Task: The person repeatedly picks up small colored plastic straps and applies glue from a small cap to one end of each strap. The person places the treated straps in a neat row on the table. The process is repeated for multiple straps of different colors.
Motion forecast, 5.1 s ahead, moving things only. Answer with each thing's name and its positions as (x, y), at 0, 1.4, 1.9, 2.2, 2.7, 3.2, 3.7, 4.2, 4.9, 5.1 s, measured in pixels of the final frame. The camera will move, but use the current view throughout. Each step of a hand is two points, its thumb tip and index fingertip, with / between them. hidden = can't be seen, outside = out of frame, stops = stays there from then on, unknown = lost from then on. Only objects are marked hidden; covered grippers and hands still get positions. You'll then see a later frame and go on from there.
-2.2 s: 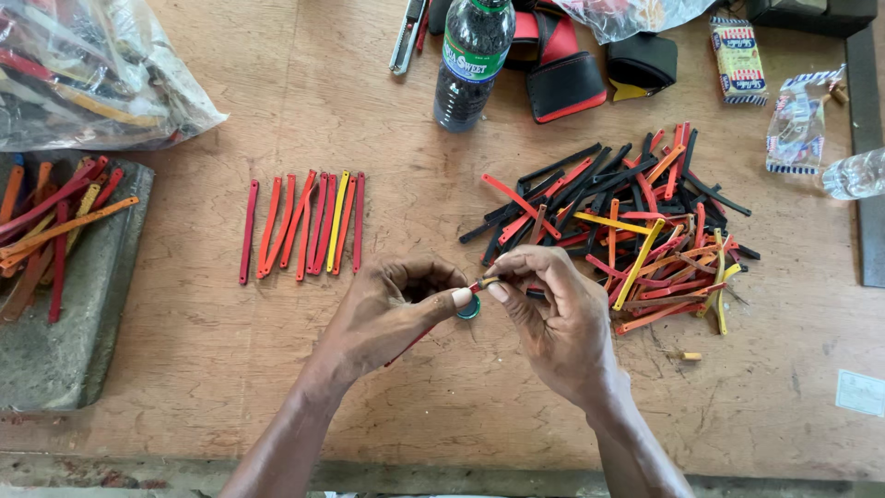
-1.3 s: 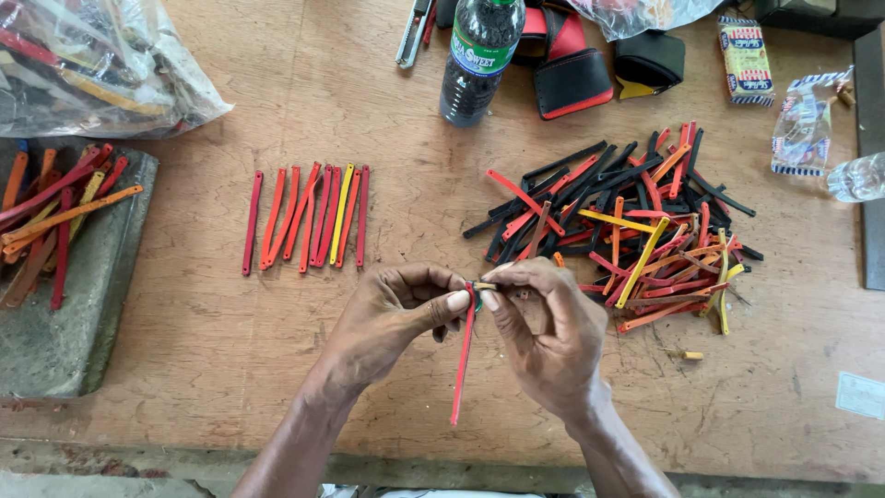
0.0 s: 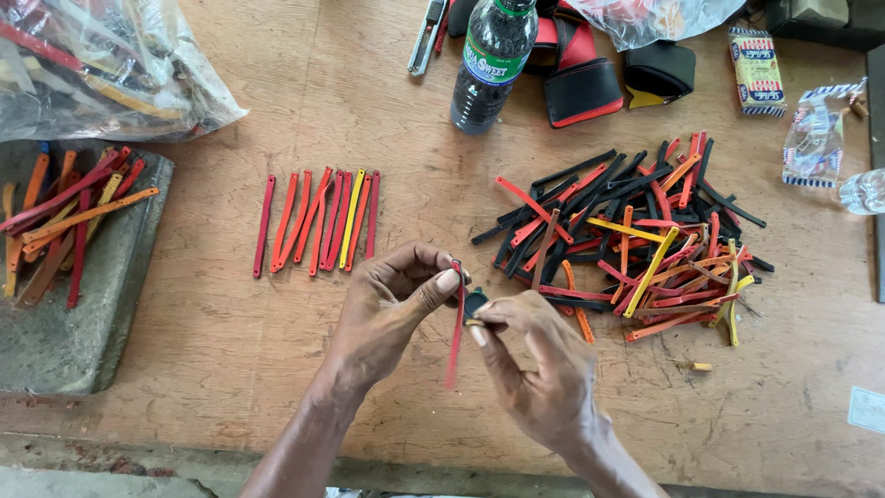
dark red strap: (456, 325) (455, 312) (454, 296) (453, 289) (452, 291) (452, 287) (457, 287) (452, 267) stops
small tan glue applicator: (474, 322) (477, 295) (468, 303) (475, 322) (474, 319) (477, 316) (470, 285) (477, 326) (473, 302) (481, 339)
left hand: (454, 282)/(456, 275) (450, 304)/(439, 268) (445, 304)/(437, 249) (444, 307)/(431, 246) (446, 309)/(437, 261) (444, 310)/(435, 257) (450, 317)/(445, 249) (454, 313)/(443, 223) (457, 331)/(448, 225) (456, 326)/(446, 219)
right hand: (476, 327)/(487, 308) (478, 303)/(499, 282) (471, 311)/(488, 290) (473, 332)/(491, 310) (469, 323)/(485, 304) (473, 328)/(490, 306) (473, 294)/(492, 274) (476, 333)/(494, 316) (477, 317)/(495, 296) (480, 340)/(498, 323)

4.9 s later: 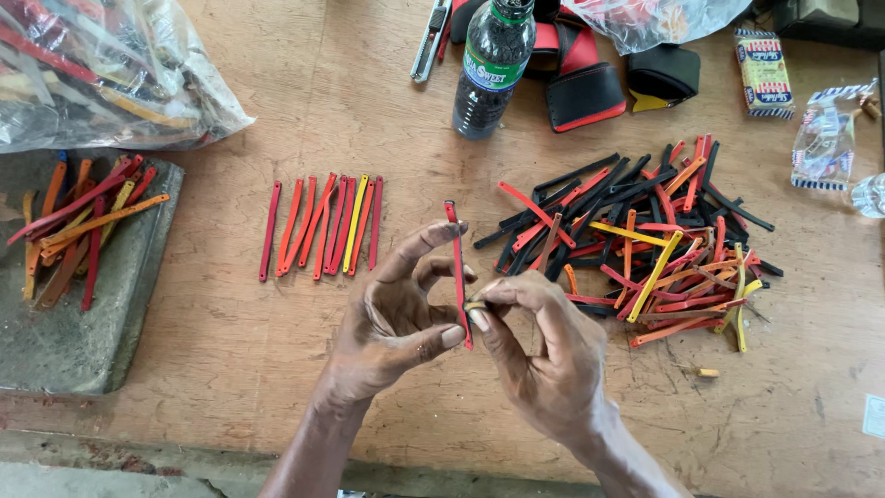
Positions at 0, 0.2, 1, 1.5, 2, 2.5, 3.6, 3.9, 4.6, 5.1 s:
dark red strap: (459, 274) (455, 270) (454, 267) (468, 293) (457, 276) (448, 270) (391, 339) (402, 353) (418, 332) (416, 332)
small tan glue applicator: (476, 306) (483, 342) (479, 342) (483, 289) (485, 325) (478, 340) (469, 345) (473, 345) (478, 324) (481, 319)
left hand: (460, 335)/(451, 230) (459, 330)/(450, 225) (461, 326)/(444, 222) (467, 351)/(462, 248) (461, 335)/(448, 232) (458, 325)/(436, 227) (386, 360)/(397, 328) (405, 350)/(422, 342) (455, 345)/(452, 338) (454, 342)/(448, 335)
right hand: (480, 321)/(497, 301) (482, 343)/(499, 327) (483, 349)/(499, 336) (487, 299)/(504, 279) (489, 335)/(510, 314) (481, 349)/(497, 328) (470, 353)/(480, 334) (477, 354)/(484, 341) (482, 336)/(489, 313) (481, 327)/(488, 306)

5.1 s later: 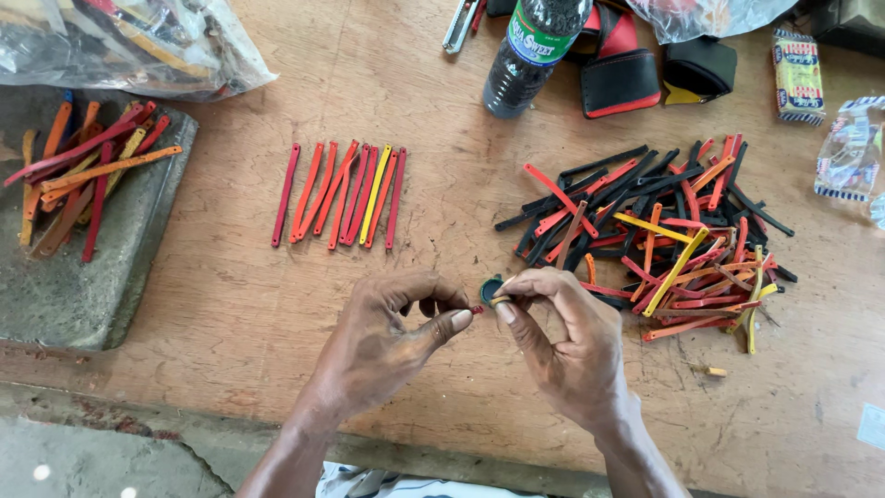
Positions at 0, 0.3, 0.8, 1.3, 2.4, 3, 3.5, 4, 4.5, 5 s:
dark red strap: (433, 307) (432, 312) (434, 314) (435, 310) (451, 336) (468, 336) stops
small tan glue applicator: (501, 299) (495, 298) (484, 302) (481, 302) (503, 286) (496, 277) (497, 267) (502, 275) (499, 264) (505, 263)
left hand: (472, 320)/(465, 313) (466, 319)/(462, 312) (463, 327)/(463, 319) (466, 324)/(464, 318) (445, 319)/(448, 290) (459, 318)/(462, 286) stops
right hand: (500, 307)/(509, 287) (493, 308)/(507, 288) (484, 312)/(496, 289) (484, 311)/(494, 290) (513, 293)/(514, 276) (499, 288)/(516, 269) (502, 282)/(521, 257) (505, 283)/(524, 261) (504, 275)/(523, 258) (508, 277)/(529, 252)

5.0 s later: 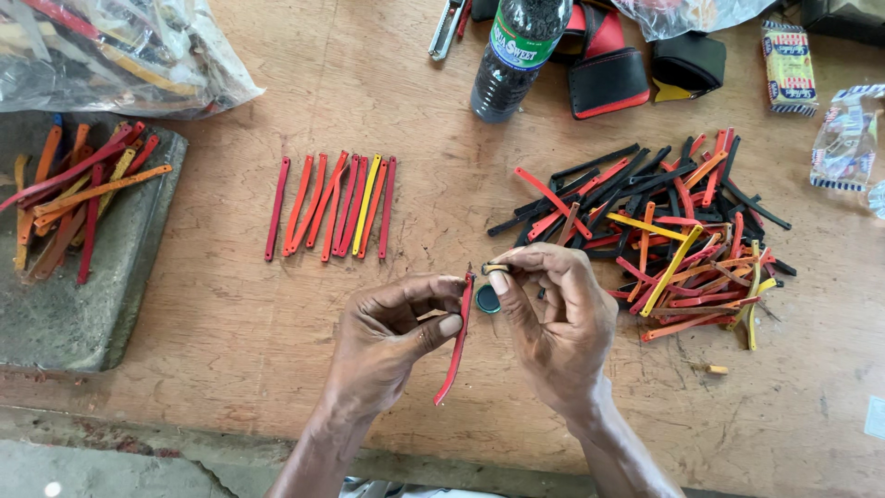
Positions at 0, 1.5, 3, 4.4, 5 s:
dark red strap: (460, 336) (454, 333) (457, 324) (455, 316) (452, 301)
small tan glue applicator: (495, 267) (471, 321) (471, 303) (478, 319) (471, 339)
left hand: (454, 324)/(452, 286) (444, 315)/(444, 278) (447, 324)/(443, 270) (448, 338)/(441, 261) (452, 340)/(440, 251)
right hand: (499, 281)/(519, 256) (468, 327)/(483, 310) (472, 312)/(487, 295) (478, 331)/(494, 308) (470, 350)/(487, 327)

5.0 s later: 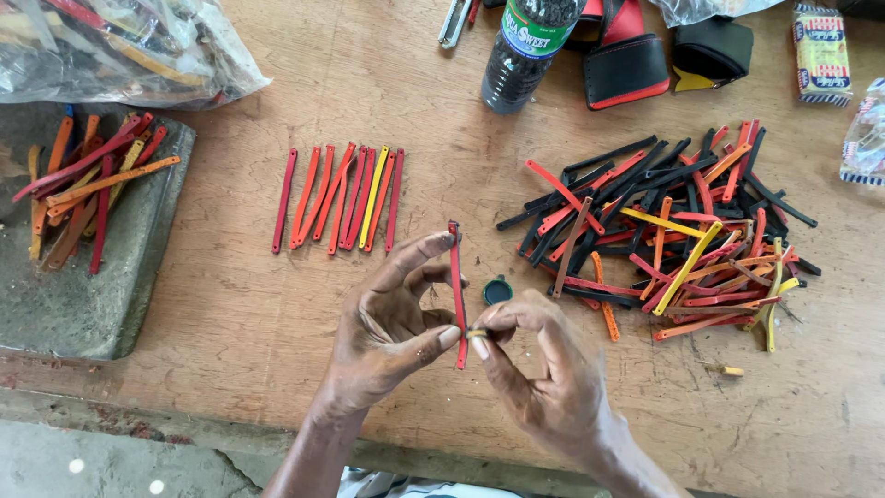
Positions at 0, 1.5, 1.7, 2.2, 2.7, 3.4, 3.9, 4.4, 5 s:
dark red strap: (459, 295) (455, 280) (447, 275) (432, 269) (428, 265) (434, 271) (439, 276) (416, 247) (415, 208)
small tan glue applicator: (477, 333) (489, 320) (481, 346) (484, 331) (477, 325) (480, 311) (486, 307) (481, 341) (474, 317)
left hand: (458, 334)/(447, 243) (463, 340)/(443, 227) (462, 333)/(436, 223) (451, 328)/(425, 217) (448, 323)/(416, 216) (448, 325)/(427, 223) (456, 332)/(433, 224) (443, 311)/(411, 208) (391, 227)/(422, 182)
right hand: (476, 345)/(494, 322) (489, 332)/(509, 310) (480, 349)/(497, 327) (485, 342)/(505, 321) (479, 336)/(501, 319) (481, 321)/(501, 302) (486, 316)/(506, 295) (481, 351)/(492, 332) (473, 327)/(489, 311)

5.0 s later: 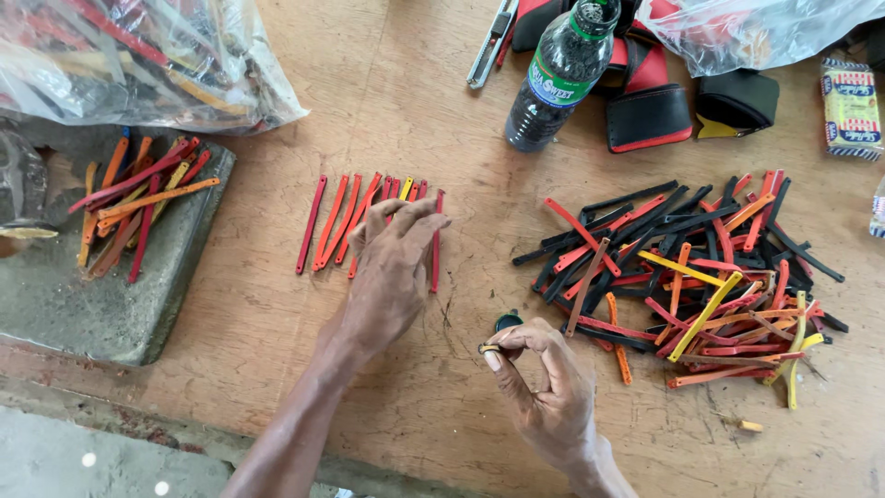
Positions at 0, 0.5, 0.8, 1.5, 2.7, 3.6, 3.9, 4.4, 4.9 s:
small tan glue applicator: (489, 349) (497, 344) (497, 342) (500, 340) (540, 336) (522, 316) (535, 314) stops
bright red strap: (584, 234) (584, 234) (584, 234) (584, 234) (621, 254) (476, 284) (475, 305) (479, 337) (479, 338)
left hand: (413, 254)/(446, 213) (420, 232)/(445, 188) (419, 228)/(447, 185) (427, 222)/(449, 195) (593, 249)/(622, 224) (484, 288)/(484, 280) (491, 314)/(495, 302) (512, 341)/(512, 330) (514, 344)/(514, 336)
right hand: (488, 358)/(504, 344) (497, 351)/(510, 339) (498, 352)/(512, 337) (503, 349)/(517, 336) (541, 343)/(552, 333) (539, 334)/(524, 302) (542, 326)/(542, 311) (535, 326)/(547, 301) (537, 324)/(548, 296)

